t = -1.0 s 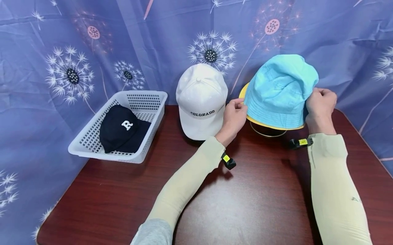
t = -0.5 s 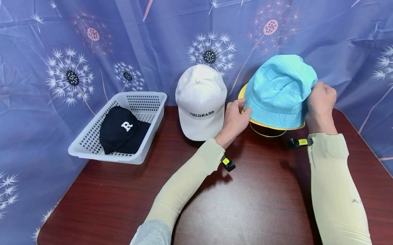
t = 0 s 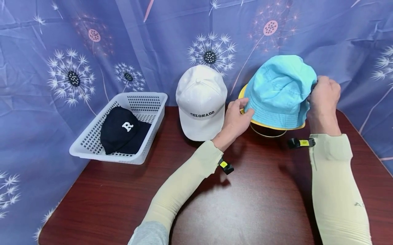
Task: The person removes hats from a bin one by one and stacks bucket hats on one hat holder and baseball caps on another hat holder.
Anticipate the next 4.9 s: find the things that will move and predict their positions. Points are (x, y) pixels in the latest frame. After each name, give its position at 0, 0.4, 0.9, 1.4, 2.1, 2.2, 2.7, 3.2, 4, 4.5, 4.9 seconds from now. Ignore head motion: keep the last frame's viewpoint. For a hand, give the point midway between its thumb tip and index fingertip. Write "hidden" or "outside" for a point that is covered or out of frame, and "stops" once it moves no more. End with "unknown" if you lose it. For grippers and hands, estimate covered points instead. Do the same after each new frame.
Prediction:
left hand: (252, 104) (256, 105) (255, 103) (247, 101) (224, 99) (221, 98) (199, 95) (185, 92) (164, 87) (144, 82) (126, 81)
right hand: (322, 84) (319, 76) (322, 67) (311, 65) (289, 71) (286, 71) (262, 78) (242, 86) (221, 93) (206, 99) (193, 104)

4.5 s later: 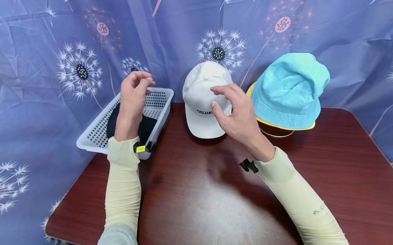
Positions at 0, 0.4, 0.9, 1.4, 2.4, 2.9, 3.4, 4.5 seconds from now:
black baseball cap with white R: (142, 127) (142, 127) (142, 127) (142, 127) (142, 127) (121, 120) (122, 120) (117, 118)
left hand: (152, 77) (134, 76) (117, 80) (111, 88) (117, 104) (120, 107) (118, 109) (123, 101)
right hand: (215, 96) (202, 101) (181, 111) (166, 122) (148, 142) (146, 145) stops

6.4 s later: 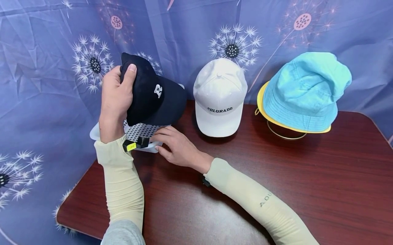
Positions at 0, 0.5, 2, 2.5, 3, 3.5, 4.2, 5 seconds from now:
black baseball cap with white R: (149, 93) (151, 90) (159, 89) (166, 89) (172, 91) (177, 95) (185, 102) (188, 98)
left hand: (138, 69) (140, 67) (144, 63) (152, 64) (158, 66) (161, 68) (170, 73) (169, 72)
right hand: (155, 144) (157, 139) (194, 116) (204, 109) (212, 104) (210, 108) (210, 113) (214, 110)

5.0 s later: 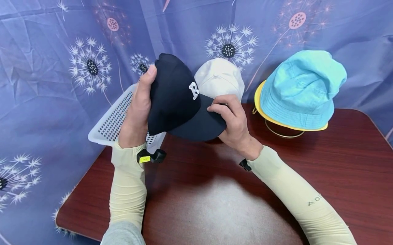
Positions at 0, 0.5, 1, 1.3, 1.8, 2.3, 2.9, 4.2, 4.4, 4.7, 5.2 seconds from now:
black baseball cap with white R: (181, 98) (185, 83) (212, 88) (219, 86) (219, 85) (220, 80) (223, 77) (236, 79) (239, 78) (246, 75) (251, 74)
left hand: (165, 72) (169, 70) (200, 90) (212, 94) (212, 88) (206, 87) (191, 81) (171, 74) (173, 75) (179, 78) (184, 79)
right hand: (210, 110) (217, 103) (225, 101) (232, 94) (236, 92) (244, 90) (257, 84) (285, 74) (288, 73) (295, 71) (297, 71)

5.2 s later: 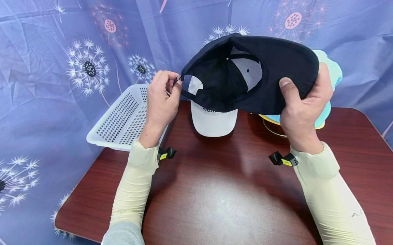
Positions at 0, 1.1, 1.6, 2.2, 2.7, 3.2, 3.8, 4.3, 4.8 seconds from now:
black baseball cap with white R: (247, 73) (245, 77) (244, 78) (238, 71) (221, 91) (212, 101) (199, 101) (197, 110) (196, 117)
left hand: (181, 80) (193, 87) (193, 96) (194, 82) (175, 78) (167, 75) (161, 71) (153, 66) (150, 66)
right hand: (292, 70) (285, 72) (285, 76) (280, 101) (251, 134) (218, 152) (204, 154) (200, 169) (249, 141)

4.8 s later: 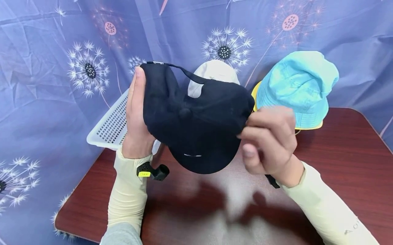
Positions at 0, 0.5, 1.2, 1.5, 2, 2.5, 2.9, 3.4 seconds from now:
black baseball cap with white R: (195, 117) (198, 129) (209, 125) (215, 120) (221, 103) (220, 96) (216, 93) (215, 85)
left hand: (149, 67) (160, 75) (171, 78) (178, 77) (183, 68) (184, 60) (184, 59) (187, 54)
right hand: (246, 139) (239, 103) (246, 101) (252, 90) (264, 66) (259, 57) (253, 55) (247, 45)

